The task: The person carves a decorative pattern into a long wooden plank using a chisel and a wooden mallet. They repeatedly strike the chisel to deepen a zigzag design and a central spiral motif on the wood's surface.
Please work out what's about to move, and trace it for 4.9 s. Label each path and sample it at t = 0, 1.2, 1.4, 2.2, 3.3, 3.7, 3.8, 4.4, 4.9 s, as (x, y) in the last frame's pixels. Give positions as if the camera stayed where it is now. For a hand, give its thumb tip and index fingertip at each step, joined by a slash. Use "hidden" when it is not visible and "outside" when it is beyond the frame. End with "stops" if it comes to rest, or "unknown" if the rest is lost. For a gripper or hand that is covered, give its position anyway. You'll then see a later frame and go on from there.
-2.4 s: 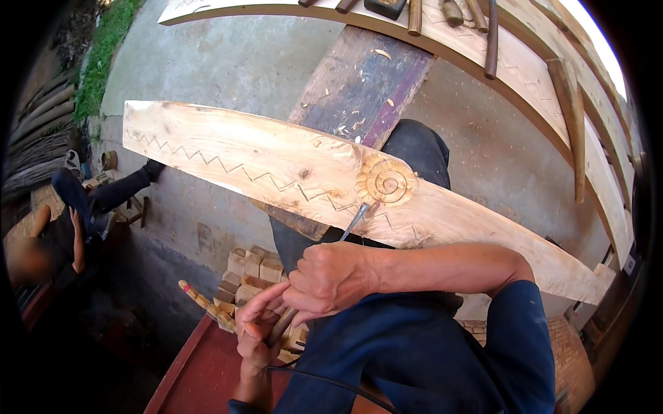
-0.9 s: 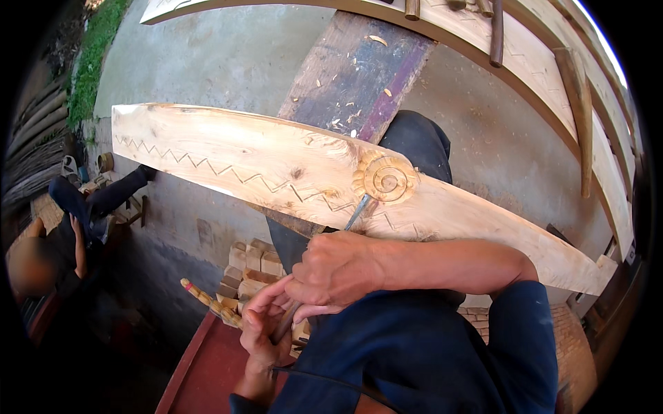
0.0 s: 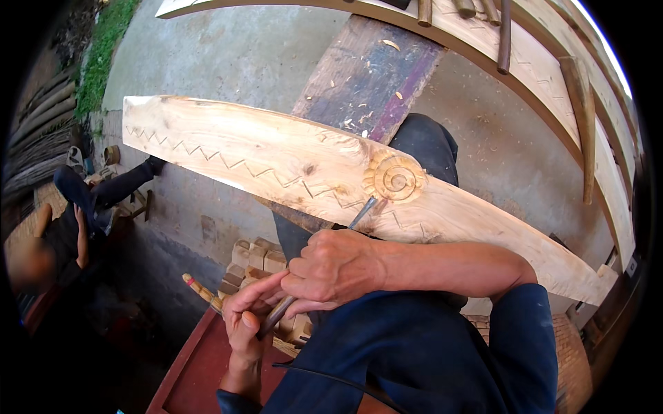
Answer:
wooden-handled carving chisel: (316, 268) (321, 266) (318, 268) (314, 262) (580, 229) (545, 30) (527, 7) (364, 274) (344, 273)
left hand: (243, 320)/(278, 270) (256, 327)/(282, 274) (251, 322)/(282, 273) (215, 298)/(277, 263) (419, 261)/(409, 241) (386, 273)/(379, 263) (383, 274)/(378, 265) (292, 333)/(328, 299) (324, 329)/(326, 321)
right hand: (295, 316)/(311, 280) (300, 314)/(312, 285) (296, 316)/(313, 285) (291, 295)/(310, 274) (598, 236)/(550, 162) outside outside (326, 277)/(369, 272) (328, 321)/(345, 292)

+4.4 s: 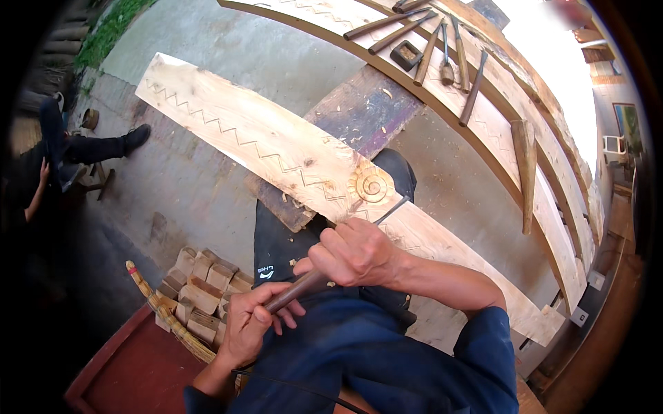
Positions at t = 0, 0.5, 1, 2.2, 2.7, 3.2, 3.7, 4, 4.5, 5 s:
wooden-handled carving chisel: (337, 259) (309, 270) (313, 268) (312, 264) (305, 266) (306, 262) (313, 269) (310, 267) stops
left hand: (267, 304)/(296, 288) (284, 323)/(284, 320) (279, 324)/(296, 311) (267, 310)/(286, 299) (181, 323)/(238, 265) (185, 341)/(234, 261) (250, 325)/(268, 277) (263, 328)/(285, 291) (258, 325)/(281, 292) (250, 321)/(271, 289)
right hand: (299, 261)/(341, 258) (291, 312)/(312, 282) (284, 298)/(315, 280) (279, 282)/(312, 274) (275, 278)/(306, 272) (277, 271)/(307, 266) (281, 289)/(315, 277) (281, 289)/(312, 277) (280, 287)/(310, 275) (277, 283)/(305, 274)

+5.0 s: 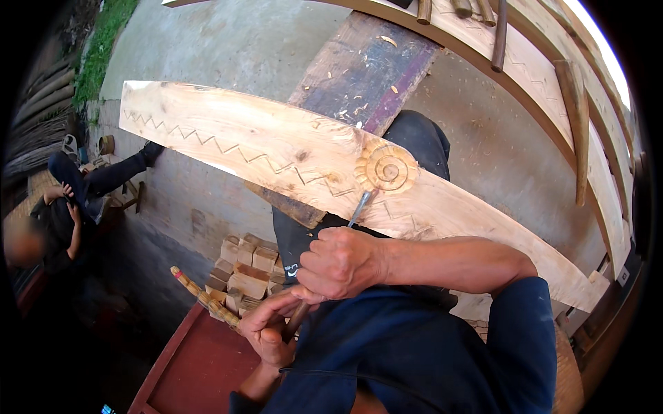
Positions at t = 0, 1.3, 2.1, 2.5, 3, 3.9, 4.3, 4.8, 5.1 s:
left hand: (264, 339)/(295, 290) (223, 359)/(259, 275) (224, 368)/(248, 270) (259, 352)/(287, 281) (257, 351)/(288, 281) (254, 347)/(291, 282) (263, 358)/(294, 289) stops
right hand: (297, 288)/(327, 275) (289, 278)/(322, 264) (290, 270)/(325, 260) (295, 294)/(329, 276) (292, 286)/(327, 275) (295, 282)/(327, 270) (295, 292)/(328, 278) stops

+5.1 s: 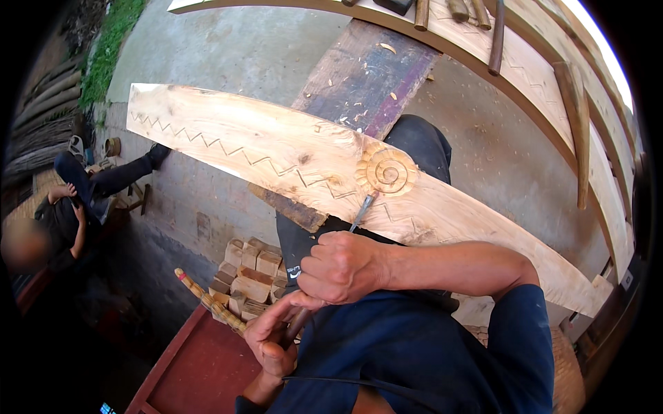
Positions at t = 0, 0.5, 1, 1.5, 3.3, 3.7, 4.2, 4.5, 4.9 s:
left hand: (263, 355)/(296, 291) (269, 355)/(293, 292) (271, 347)/(289, 288) (215, 363)/(250, 276) (251, 370)/(275, 285) (251, 355)/(276, 282) (273, 335)/(295, 279) (281, 343)/(308, 295) (278, 339)/(305, 292)
right hand: (296, 294)/(329, 280) (296, 295)/(329, 282) (294, 288)/(327, 278) (291, 280)/(323, 270) (288, 286)/(322, 275) (287, 277)/(321, 270) (296, 279)/(331, 272) (297, 291)/(335, 282) (295, 289)/(332, 280)

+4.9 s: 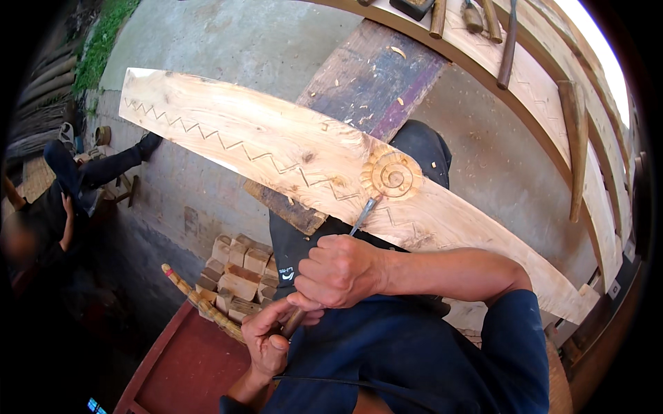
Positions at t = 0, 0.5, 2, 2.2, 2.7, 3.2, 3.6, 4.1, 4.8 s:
wooden-handled carving chisel: (328, 268) (326, 268) (330, 268) (330, 268) (328, 268) (327, 265) (329, 264) (337, 273) (317, 255)
left hand: (276, 344)/(301, 295) (274, 340)/(292, 297) (284, 336)/(301, 300) (283, 337)/(300, 301) (273, 335)/(297, 299) (269, 327)/(300, 295) (277, 324)/(304, 291) (312, 330)/(301, 299) (274, 320)/(278, 286)
right hand: (292, 292)/(329, 284) (287, 290)/(323, 284) (291, 294)/(326, 284) (290, 294)/(326, 285) (288, 290)/(322, 282) (289, 283)/(323, 279) (292, 278)/(324, 275) (296, 291)/(333, 284) (290, 310)/(312, 278)

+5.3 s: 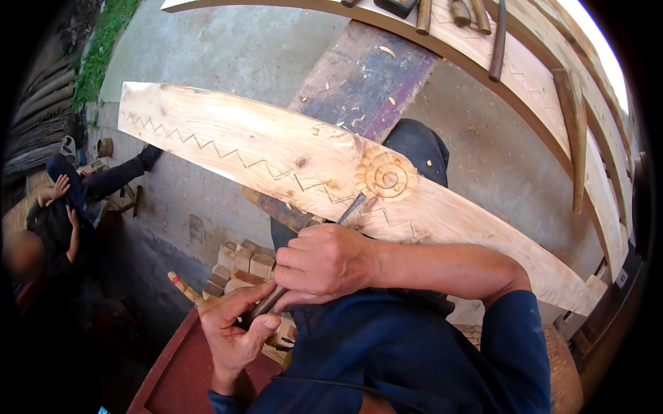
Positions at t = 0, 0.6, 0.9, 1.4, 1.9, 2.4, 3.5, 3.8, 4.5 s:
wooden-handled carving chisel: (307, 258) (308, 246) (323, 270) (324, 266) (327, 257) (356, 300) outside (437, 285) (374, 289)
left hand: (284, 321)/(268, 285) (278, 292)/(269, 271) (288, 316)/(284, 297) (296, 324)/(289, 302) (302, 299)/(296, 291) (299, 340)/(327, 290) (358, 246)/(350, 237) (389, 250)/(384, 228) (405, 265)/(399, 233)
right hand: (282, 308)/(304, 278) (284, 284)/(303, 266) (294, 306)/(314, 286) (286, 307)/(319, 287) (285, 282)/(320, 273) (349, 301)/(369, 287) outside (430, 245)/(431, 242) (333, 329)/(354, 324)

